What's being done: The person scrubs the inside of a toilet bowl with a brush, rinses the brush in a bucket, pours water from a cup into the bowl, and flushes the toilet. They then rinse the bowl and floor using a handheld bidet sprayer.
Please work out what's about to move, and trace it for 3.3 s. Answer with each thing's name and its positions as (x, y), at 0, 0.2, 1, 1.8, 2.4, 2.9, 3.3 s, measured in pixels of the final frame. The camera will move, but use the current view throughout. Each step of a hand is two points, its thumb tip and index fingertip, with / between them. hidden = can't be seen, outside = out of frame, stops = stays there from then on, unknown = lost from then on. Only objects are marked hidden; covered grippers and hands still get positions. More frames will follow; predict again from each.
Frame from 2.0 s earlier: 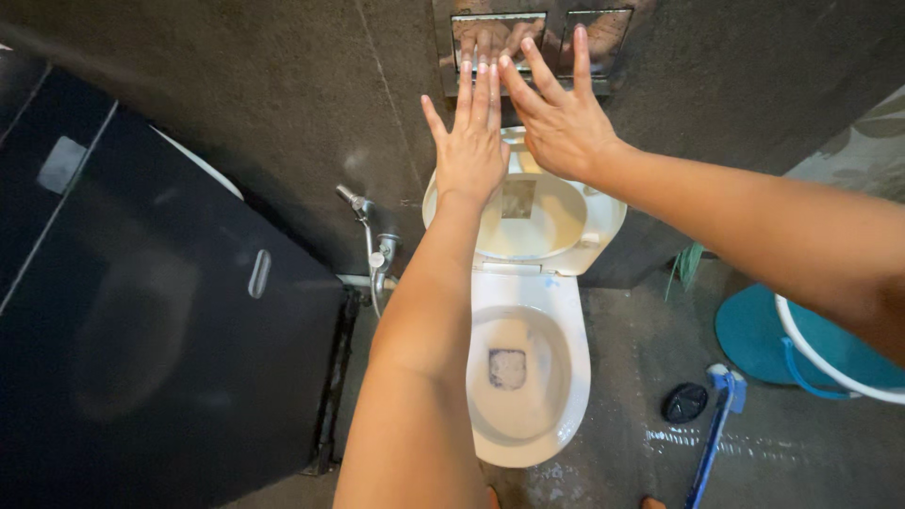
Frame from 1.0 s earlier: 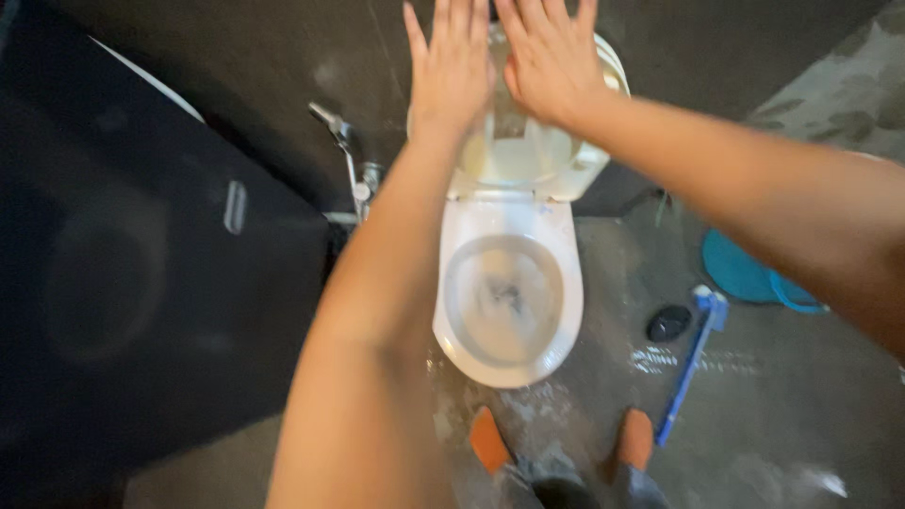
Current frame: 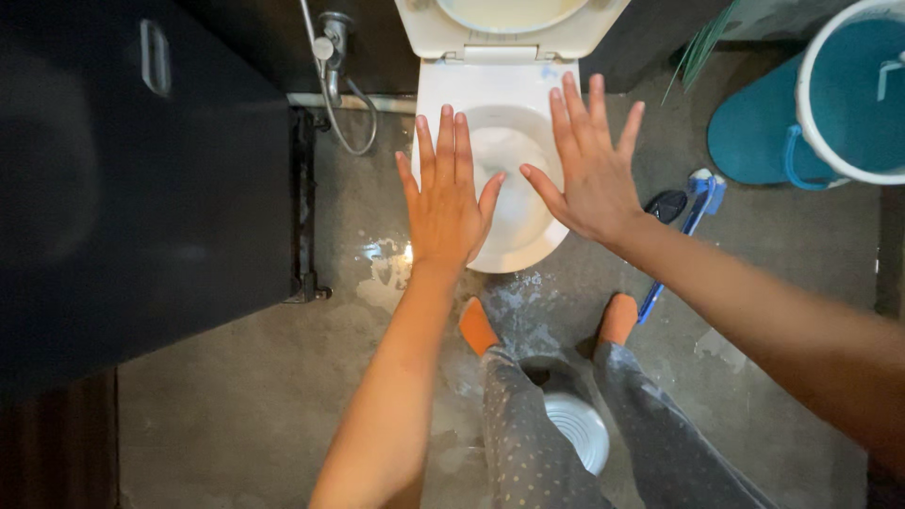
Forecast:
left hand: (502, 176)/(457, 115) (495, 183)/(448, 123) (484, 179)/(440, 114) (468, 162)/(421, 90) (420, 169)/(382, 88) (357, 94)/(302, 11) outside
right hand: (525, 172)/(560, 91) (532, 186)/(577, 110) (545, 204)/(600, 135) (500, 192)/(563, 120) (409, 185)/(473, 126) (356, 115)/(398, 41) (311, 3)/outside

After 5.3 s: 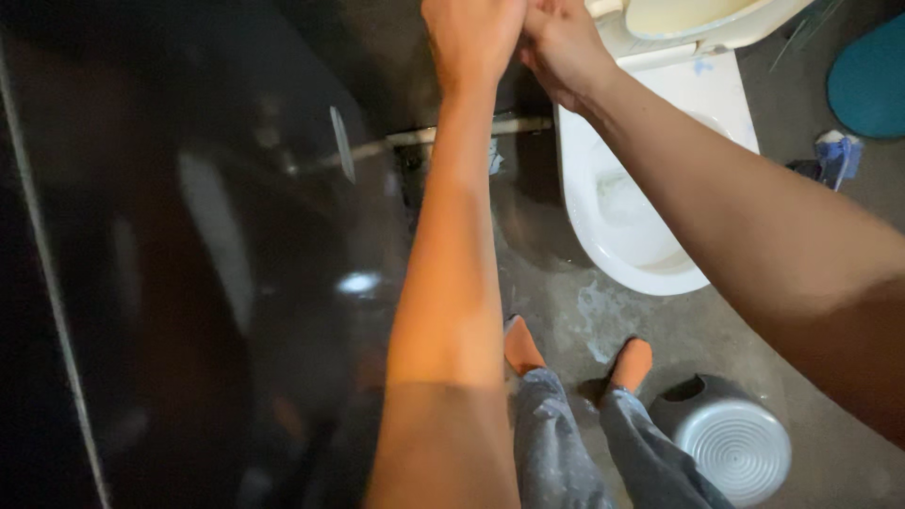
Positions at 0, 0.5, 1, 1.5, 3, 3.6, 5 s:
chrome handheld bidet sprayer: hidden (596, 106) (702, 162) (781, 189) outside (874, 126) (835, 139)
left hand: outside (610, 107)/(575, 112) (744, 164)/(704, 163) (737, 216)/(740, 191) (872, 124)/(856, 101) (801, 207)/(779, 181) (805, 208)/(793, 167)
right hand: (507, 10)/(507, 16) (612, 122)/(587, 118) (687, 192)/(680, 166) (763, 182)/(763, 196) (891, 85)/(888, 104) (873, 134)/(882, 165) (835, 150)/(831, 171)

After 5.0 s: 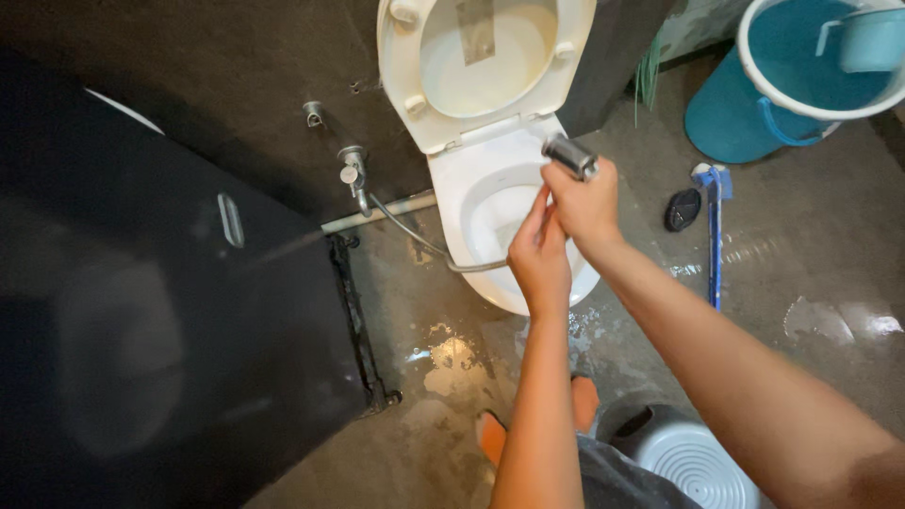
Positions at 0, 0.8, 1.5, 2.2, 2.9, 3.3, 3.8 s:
chrome handheld bidet sprayer: (570, 160) (595, 158) (598, 142) (614, 184) (653, 161) (630, 164) (626, 183)
left hand: (560, 211)/(545, 185) (576, 209)/(565, 181) (578, 199)/(566, 171) (600, 239)/(586, 203) (607, 213)/(603, 187) (592, 210)/(589, 188) (596, 210)/(593, 203)
right hand: (552, 168)/(556, 181) (572, 166)/(576, 177) (577, 155)/(579, 166) (591, 190)/(596, 202) (618, 166)/(622, 179) (602, 171)/(607, 184) (603, 189)/(608, 203)

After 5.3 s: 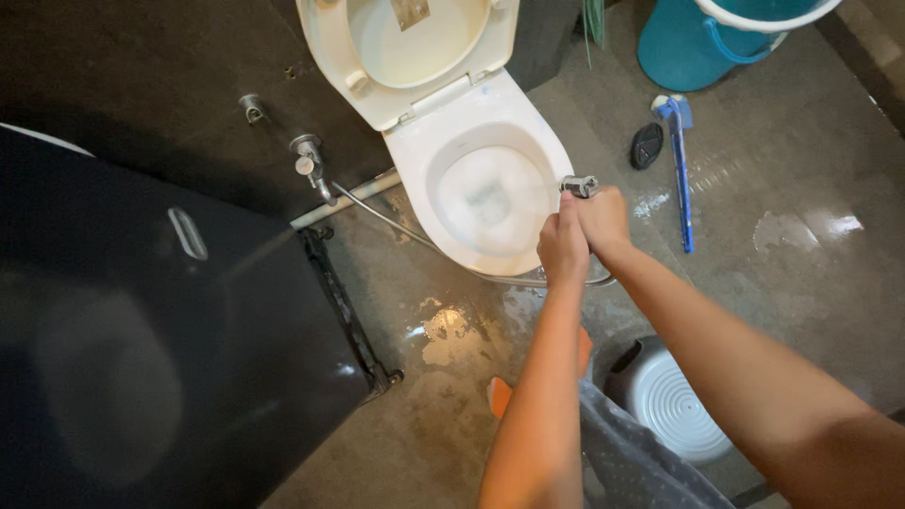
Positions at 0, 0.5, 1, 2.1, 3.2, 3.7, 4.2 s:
chrome handheld bidet sprayer: (580, 188) (609, 217) (646, 231) (663, 243) (631, 273) (629, 251) (639, 266)
left hand: (567, 192)/(577, 219) (597, 222)/(596, 220) (642, 229)/(629, 233) (692, 253)/(650, 249) (659, 283)/(618, 283) (655, 257)/(621, 261) (664, 277)/(628, 275)
right hand: (571, 196)/(584, 210) (598, 223)/(613, 235) (625, 231)/(636, 250) (642, 245)/(647, 261) (611, 277)/(614, 294) (610, 252)/(622, 268) (619, 267)/(634, 284)

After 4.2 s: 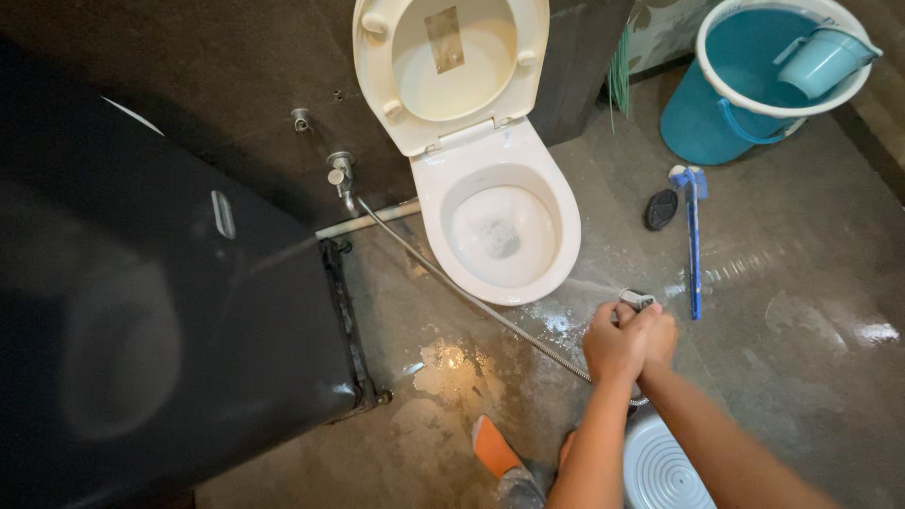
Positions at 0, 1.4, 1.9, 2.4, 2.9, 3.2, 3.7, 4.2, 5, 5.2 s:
chrome handheld bidet sprayer: (638, 301) (586, 254) (587, 243) (578, 161) (565, 220) (560, 191) (625, 119) (608, 152) (592, 197) (602, 221)
left hand: (656, 308)/(624, 305) (597, 264)/(569, 260) (599, 250)/(569, 244) (593, 181)/(549, 164) (571, 224)/(548, 224) (568, 199)/(540, 196) (633, 132)/(594, 121) (615, 170)/(577, 154) (595, 203)/(571, 199) (605, 228)/(582, 228)
right hand: (620, 304)/(634, 323) (576, 258)/(583, 271) (573, 245)/(572, 256) (550, 179)/(554, 193) (554, 222)/(557, 236) (548, 199)/(551, 211) (595, 130)/(596, 154) (584, 162)/(585, 180) (578, 200)/(583, 218) (590, 228)/(597, 247)

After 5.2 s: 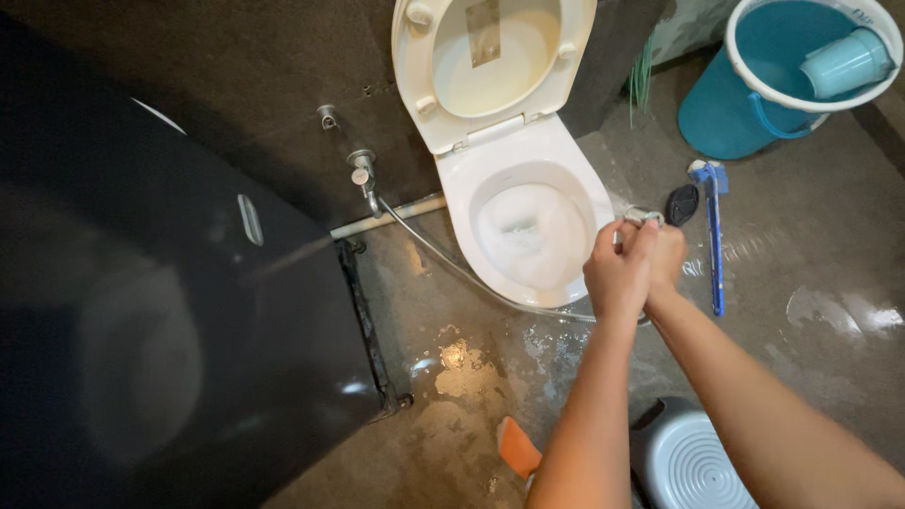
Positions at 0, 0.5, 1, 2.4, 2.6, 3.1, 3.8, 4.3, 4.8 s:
chrome handheld bidet sprayer: (642, 218) (670, 265) (686, 263) (697, 236) (686, 238) (666, 281) (731, 264) (692, 235) (682, 220)
left hand: (654, 225)/(623, 225) (682, 268)/(653, 267) (693, 279)/(664, 264) (666, 337)/(655, 328) (668, 341)/(656, 333) (675, 386)/(669, 375) (700, 372)/(697, 363) (707, 347)/(702, 341) (711, 336)/(702, 326)
right hand: (626, 225)/(630, 244) (656, 269)/(667, 289) (669, 263)/(671, 280) (674, 236)/(676, 248) (672, 239)/(674, 252) (657, 283)/(668, 299) (714, 271)/(718, 284) (685, 245)/(694, 254) (676, 232)/(684, 237)

